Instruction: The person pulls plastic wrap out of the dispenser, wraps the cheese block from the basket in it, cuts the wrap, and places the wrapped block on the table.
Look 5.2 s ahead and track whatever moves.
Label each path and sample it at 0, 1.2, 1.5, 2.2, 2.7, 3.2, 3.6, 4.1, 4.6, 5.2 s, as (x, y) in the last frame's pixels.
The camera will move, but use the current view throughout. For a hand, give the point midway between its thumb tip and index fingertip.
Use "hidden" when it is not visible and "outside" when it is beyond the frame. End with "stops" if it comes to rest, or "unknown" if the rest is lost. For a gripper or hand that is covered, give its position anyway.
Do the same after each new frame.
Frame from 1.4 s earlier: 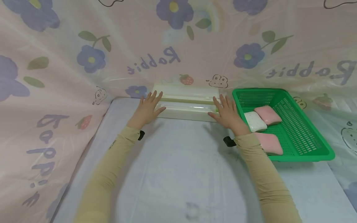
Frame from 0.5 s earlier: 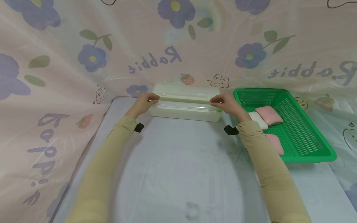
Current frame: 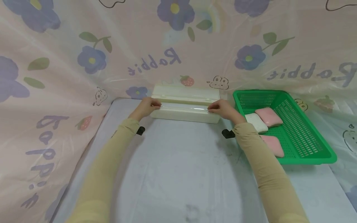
clear plastic wrap sheet: (185, 108) (185, 108) (185, 107) (184, 107) (185, 107) (184, 106) (184, 104) (185, 102) (185, 98) (187, 97)
left hand: (162, 106) (162, 106) (162, 104) (162, 103) (162, 104) (162, 103) (158, 100) (156, 95) (153, 88) (151, 83)
right hand: (211, 110) (210, 110) (210, 109) (209, 106) (211, 106) (211, 105) (212, 101) (216, 97) (221, 91) (229, 86)

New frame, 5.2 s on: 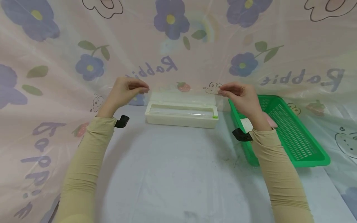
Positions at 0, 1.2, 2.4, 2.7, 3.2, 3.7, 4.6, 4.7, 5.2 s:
clear plastic wrap sheet: (183, 102) (181, 105) (178, 141) (179, 143) (179, 145) stops
left hand: (148, 88) (140, 91) (142, 156) (146, 162) (149, 162) (147, 157) (146, 166) stops
right hand: (223, 91) (226, 97) (215, 167) (213, 174) (211, 178) (209, 182) (216, 196) (217, 196) (225, 179)

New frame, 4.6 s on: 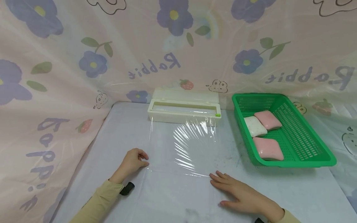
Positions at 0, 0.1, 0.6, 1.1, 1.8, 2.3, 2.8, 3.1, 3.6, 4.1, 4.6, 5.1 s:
pink cheese block: (268, 149) (268, 149) (268, 149) (268, 149) (268, 149) (268, 149) (268, 149) (268, 149) (266, 145) (269, 129) (261, 113) (215, 129)
right hand: (218, 194) (219, 195) (227, 177) (261, 140) (281, 130) (278, 129) (276, 132) (276, 136) (273, 137) (283, 120) (280, 105) (230, 120)

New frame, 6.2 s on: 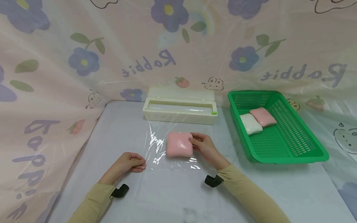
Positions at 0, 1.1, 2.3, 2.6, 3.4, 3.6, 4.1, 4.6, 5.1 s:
left hand: (145, 164) (145, 163) (145, 163) (145, 162) (148, 164) (148, 165) (146, 163) (146, 149) (146, 141)
right hand: (190, 137) (189, 137) (209, 149) (217, 160) (213, 172) (213, 171) (214, 160) (212, 150) (212, 146)

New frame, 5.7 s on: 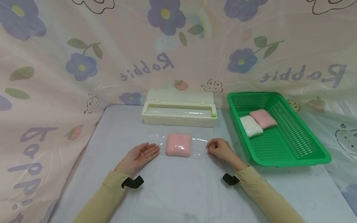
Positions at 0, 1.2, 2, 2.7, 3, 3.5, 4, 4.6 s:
pink cheese block: (178, 145) (178, 146) (179, 144) (179, 142) (178, 138) (179, 127) stops
clear plastic wrap sheet: (179, 142) (178, 143) (179, 142) (179, 140) (178, 136) (179, 127) stops
left hand: (152, 145) (168, 150) (172, 153) (172, 149) (172, 140) (172, 126) (171, 121) (159, 123)
right hand: (210, 150) (192, 151) (188, 153) (187, 147) (187, 139) (189, 123) (191, 121) (202, 125)

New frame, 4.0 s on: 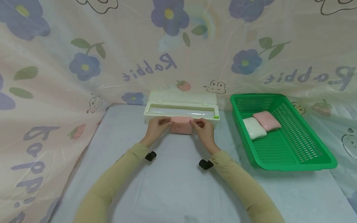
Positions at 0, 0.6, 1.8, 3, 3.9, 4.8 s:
pink cheese block: (181, 125) (181, 126) (179, 124) (179, 119) (180, 137) (180, 135)
clear plastic wrap sheet: (181, 125) (181, 126) (179, 123) (179, 119) (180, 135) (180, 134)
left hand: (173, 121) (161, 123) (167, 121) (164, 116) (169, 135) (159, 135)
right hand: (193, 122) (205, 127) (195, 125) (197, 119) (196, 141) (203, 139)

